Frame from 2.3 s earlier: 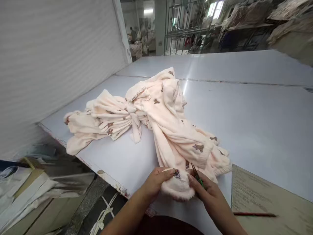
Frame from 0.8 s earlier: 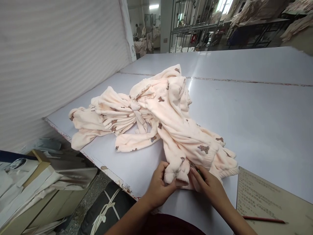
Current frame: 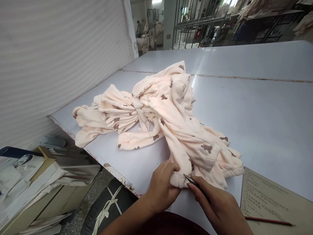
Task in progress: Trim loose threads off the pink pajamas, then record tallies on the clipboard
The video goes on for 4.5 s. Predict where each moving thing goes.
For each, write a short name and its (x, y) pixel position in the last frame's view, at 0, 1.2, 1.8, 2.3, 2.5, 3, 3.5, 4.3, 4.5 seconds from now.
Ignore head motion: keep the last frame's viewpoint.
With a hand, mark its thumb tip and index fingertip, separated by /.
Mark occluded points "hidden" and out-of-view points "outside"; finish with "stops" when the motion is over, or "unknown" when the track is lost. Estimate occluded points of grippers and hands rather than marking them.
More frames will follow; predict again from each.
green-handled thread snips: (194, 183) (197, 180) (199, 185) (233, 182) (228, 180) (217, 175) (206, 169) (196, 177) (198, 177)
left hand: (178, 184)/(179, 177) (178, 161)/(185, 172) (182, 168)/(183, 183) (129, 151)/(129, 145) (182, 193)/(178, 170) (148, 160)/(150, 150) (161, 161)/(163, 147) (165, 173)/(164, 157) (177, 173)/(184, 167)
right hand: (193, 188)/(188, 184) (192, 183)/(193, 187) (195, 189)/(198, 191) (225, 184)/(223, 184) (200, 171)/(193, 171) (201, 164)/(195, 161) (202, 173)/(199, 177) (186, 176)/(188, 171) (187, 177)/(184, 168)

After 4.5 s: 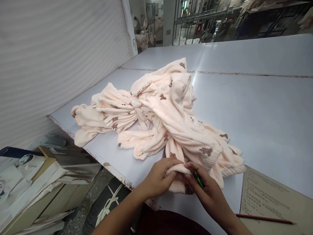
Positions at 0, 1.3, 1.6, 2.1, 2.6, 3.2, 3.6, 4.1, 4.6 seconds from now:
green-handled thread snips: (197, 177) (223, 169) (223, 161) (212, 184) (201, 186) (206, 165) (202, 183) (197, 181) (228, 172)
left hand: (176, 173)/(184, 167) (150, 153)/(150, 151) (202, 179)/(191, 159) (182, 174)/(188, 168) (182, 175)/(190, 170) (177, 156)/(182, 173) (183, 162)/(185, 179) (185, 163)/(183, 182) (140, 147)/(137, 146)
right hand: (187, 177)/(183, 167) (221, 170)/(217, 180) (212, 161)/(209, 153) (204, 187)/(204, 184) (197, 187)/(199, 192) (198, 165)/(197, 162) (198, 188)/(200, 188) (193, 185)/(201, 189) (222, 176)/(222, 182)

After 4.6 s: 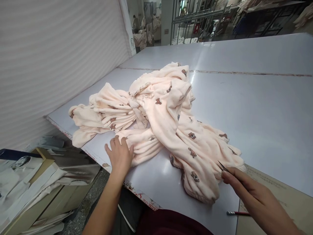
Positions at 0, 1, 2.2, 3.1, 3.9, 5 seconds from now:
green-handled thread snips: (226, 171) (200, 183) (215, 178) (225, 183) (214, 196) (217, 184)
left hand: (139, 147)/(136, 146) (166, 183)/(175, 168) (182, 163)/(184, 173) (153, 152)/(149, 162) (191, 194)/(192, 185) (184, 164)/(192, 183)
right hand: (221, 175)/(221, 181) (198, 185)/(197, 195) (202, 180)/(202, 178) (212, 186)/(218, 193) (209, 203)/(207, 198) (206, 185)/(208, 185)

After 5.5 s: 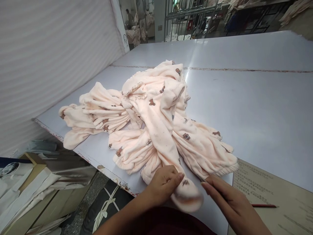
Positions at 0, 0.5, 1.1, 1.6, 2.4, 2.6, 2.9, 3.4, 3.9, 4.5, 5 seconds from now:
green-handled thread snips: (217, 173) (221, 169) (223, 182) (199, 186) (207, 171) (209, 182) (200, 180) (199, 181) (217, 178) (211, 181) (212, 177)
left hand: (180, 174)/(176, 190) (185, 187)/(181, 179) (180, 172)/(181, 176) (182, 175)/(184, 178) (180, 159)/(185, 173) (179, 160)/(184, 172) (181, 162)/(185, 174) (186, 166)/(186, 176) (139, 147)/(133, 155) (185, 190)/(189, 182) (177, 178)/(184, 178)
right hand: (206, 185)/(209, 195) (220, 169)/(215, 162) (211, 188)/(209, 181) (195, 190)/(197, 198) (198, 170)/(199, 167) (201, 183)/(203, 187) (195, 184)/(196, 186) (195, 185)/(197, 186) (206, 178)/(207, 171) (201, 181)/(198, 174) (200, 177)/(198, 176)

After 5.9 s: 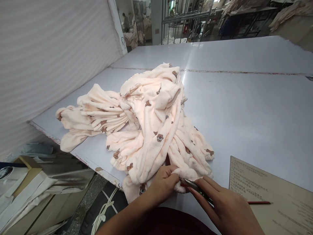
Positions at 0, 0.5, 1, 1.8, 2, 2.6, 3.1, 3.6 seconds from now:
tied bundle of pink pajamas: (147, 123) (146, 123) (148, 123) (147, 123) (146, 124) (146, 123) (146, 124) (141, 129)
green-handled thread snips: (195, 187) (202, 175) (214, 190) (211, 174) (212, 175) (197, 180) (206, 164) (200, 184)
left hand: (182, 175)/(182, 185) (162, 176)/(160, 173) (180, 180)/(183, 174) (183, 173)/(186, 178) (178, 162)/(182, 174) (180, 166)/(182, 173) (160, 175)/(148, 184) (174, 185)/(179, 178)
right hand: (193, 191)/(198, 194) (193, 173)/(190, 173) (207, 191)/(207, 196) (198, 175)/(193, 170) (197, 176)/(201, 171) (193, 183)/(190, 181) (201, 164)/(203, 159) (190, 186)/(185, 182)

